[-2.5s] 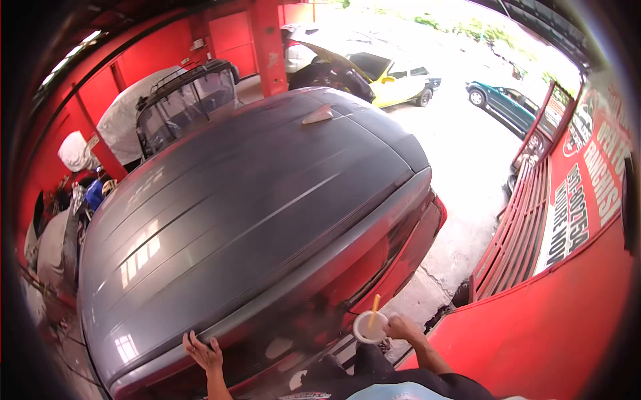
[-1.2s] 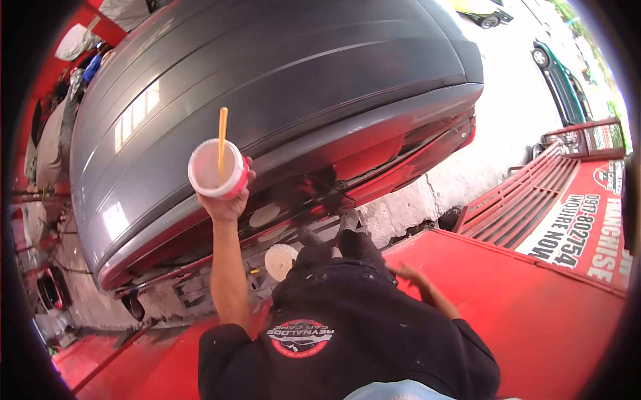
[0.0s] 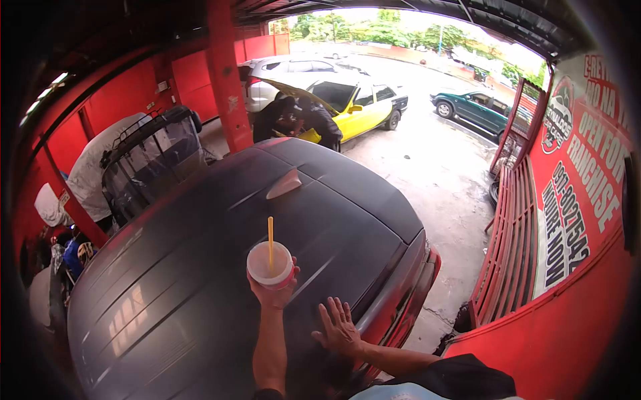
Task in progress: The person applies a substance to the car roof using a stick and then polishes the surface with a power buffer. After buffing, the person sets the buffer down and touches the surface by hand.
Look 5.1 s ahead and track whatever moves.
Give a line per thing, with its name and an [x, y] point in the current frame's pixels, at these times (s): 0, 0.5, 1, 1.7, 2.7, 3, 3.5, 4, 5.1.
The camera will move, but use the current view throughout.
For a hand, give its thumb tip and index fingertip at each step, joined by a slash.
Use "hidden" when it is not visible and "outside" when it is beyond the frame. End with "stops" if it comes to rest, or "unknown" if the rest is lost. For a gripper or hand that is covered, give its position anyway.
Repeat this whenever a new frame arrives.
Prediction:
red and white plastic tub: [270, 266] [293, 260] [304, 271] [297, 261] [289, 261] stops
yellow applicator brush: [270, 242] [307, 240] [312, 267] [303, 249] [360, 218] [376, 177] [395, 185] [359, 181] [390, 223]
left hand: [248, 264]/[279, 249] [265, 255]/[295, 246] [274, 256]/[305, 249] [267, 254]/[296, 244] stops
right hand: [313, 329]/[323, 302] [340, 303]/[344, 289] [335, 257]/[316, 246] [329, 256]/[320, 248] [374, 228]/[369, 228] [379, 185]/[378, 182] [394, 191]/[394, 189] [369, 186]/[369, 184] [400, 239]/[399, 234]

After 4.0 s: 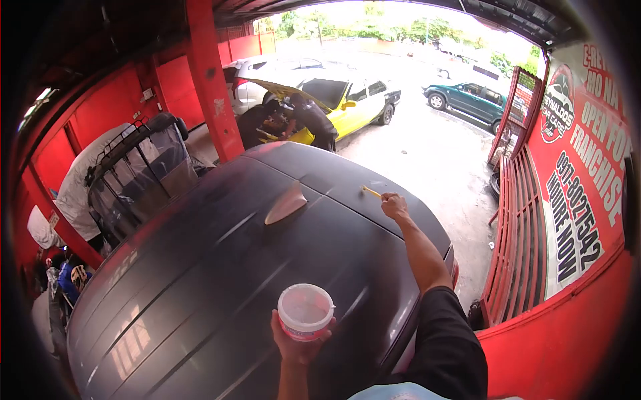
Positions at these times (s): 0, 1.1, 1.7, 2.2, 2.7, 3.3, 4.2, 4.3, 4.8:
red and white plastic tub: [306, 312] [308, 311] [318, 314] [315, 311] [277, 312] [270, 310] [280, 311] [281, 311] [316, 318]
yellow applicator brush: [373, 192] [424, 251] [346, 309] [346, 322] [365, 266] [322, 232] [432, 284] [411, 303] [337, 319]
left hand: [272, 309]/[307, 295] [274, 309]/[308, 295] [279, 309]/[310, 292] [279, 304]/[311, 291] [249, 315]/[281, 291] [243, 314]/[270, 290] [253, 314]/[286, 291] [253, 314]/[287, 291] [275, 311]/[304, 293]
right hand: [386, 198]/[385, 196] [437, 271]/[436, 263] [378, 317]/[367, 302] [377, 320]/[369, 314] [385, 277]/[379, 274] [343, 237]/[337, 231] [431, 300]/[431, 291] [423, 313]/[423, 305] [374, 329]/[358, 317]

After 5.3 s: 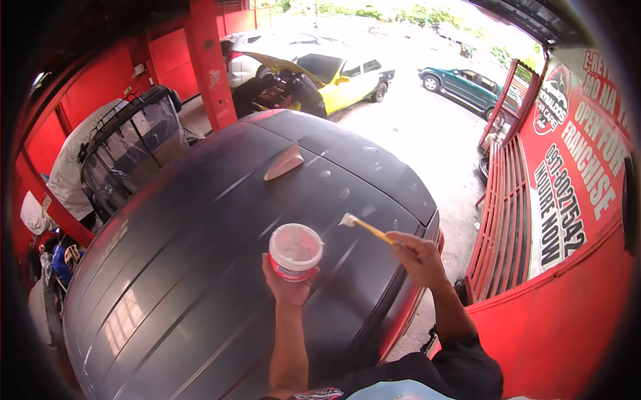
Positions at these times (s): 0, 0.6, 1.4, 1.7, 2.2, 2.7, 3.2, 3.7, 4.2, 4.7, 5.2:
red and white plastic tub: [295, 253] [286, 254] [274, 254] [283, 253] [313, 269] [210, 396] [135, 387] stops
yellow applicator brush: [371, 229] [413, 240] [309, 199] [340, 201] [338, 254] [259, 314] [182, 361] [131, 386] stops
right hand: [395, 247]/[388, 233] [417, 256]/[416, 246] [315, 214]/[311, 207] [353, 218]/[350, 206] [336, 314]/[326, 260] outside/[179, 385] outside/[110, 374] outside outside outside outside

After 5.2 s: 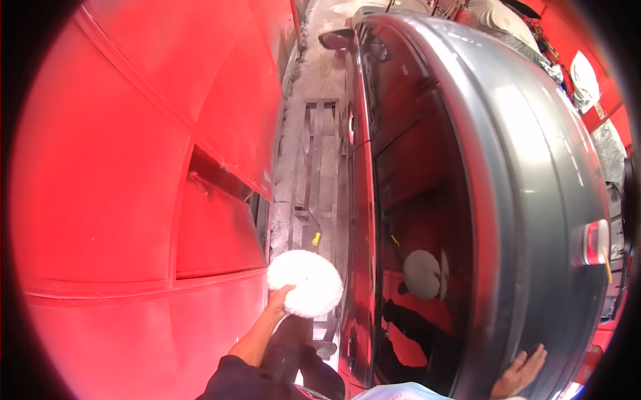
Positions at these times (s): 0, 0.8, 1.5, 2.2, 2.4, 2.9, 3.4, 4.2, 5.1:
black power cord: [311, 218] [311, 218] [311, 218] [352, 352] [305, 299] hidden [67, 184] outside hidden
right hand: [523, 352]/[540, 345] [319, 399]/[349, 383] unknown

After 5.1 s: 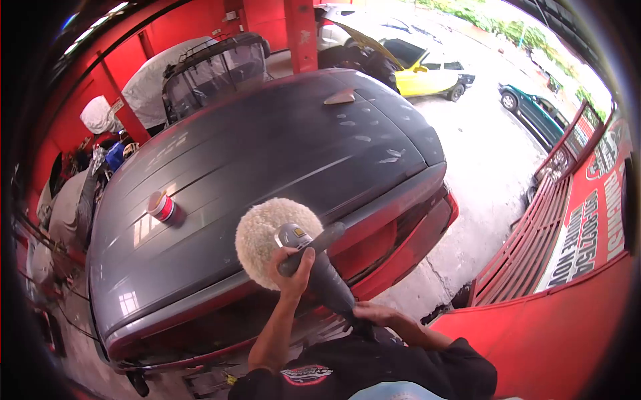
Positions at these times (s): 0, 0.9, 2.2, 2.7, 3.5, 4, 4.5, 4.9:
power buffer with wool pad: [309, 260] [357, 207] [335, 217] [333, 217] [409, 172] [413, 155] [395, 164] [392, 173]
black power cord: hidden hidden hidden hidden [409, 286] [397, 271] [382, 281] hidden
left hand: [307, 245]/[300, 251] [352, 187]/[350, 194] [325, 182]/[324, 194] [322, 181]/[321, 193] [399, 144]/[391, 137] [303, 168]/[286, 160] [303, 169]/[287, 159] [318, 139]/[304, 134]
right hand: [351, 303]/[335, 304] [372, 264]/[370, 261] [358, 265]/[352, 258] [356, 260]/[355, 255] [409, 222]/[418, 201] [410, 198]/[421, 180] [391, 208]/[405, 185] [392, 220]/[405, 197]

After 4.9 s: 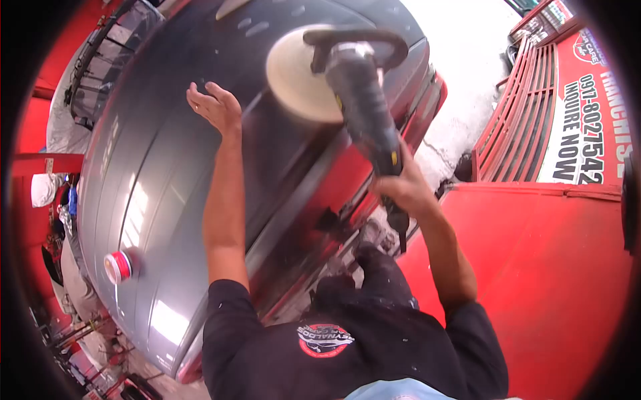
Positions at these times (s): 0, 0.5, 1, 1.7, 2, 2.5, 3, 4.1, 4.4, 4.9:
power buffer with wool pad: [351, 90] [340, 69] [336, 84] [379, 26] [341, 64] [311, 97] [371, 22] [337, 85] [359, 54] [353, 15]
black power cord: hidden hidden hidden [385, 189] [389, 204] [391, 186] [392, 170] [386, 199] [377, 185] [361, 176]
left hand: [211, 80]/[191, 84] [209, 73]/[204, 74] [330, 62]/[312, 36] outside [344, 31]/[334, 31] [296, 82]/[281, 77] outside [357, 53]/[340, 46] [375, 12]/[358, 15] outside
right hand: [374, 178]/[384, 124] [356, 174]/[376, 119] [363, 203]/[380, 146] [399, 107]/[408, 88] [371, 163]/[384, 121] [353, 202]/[368, 148] [389, 99]/[399, 68] [387, 189]/[387, 151] [407, 155]/[407, 127] [394, 89]/[395, 86]

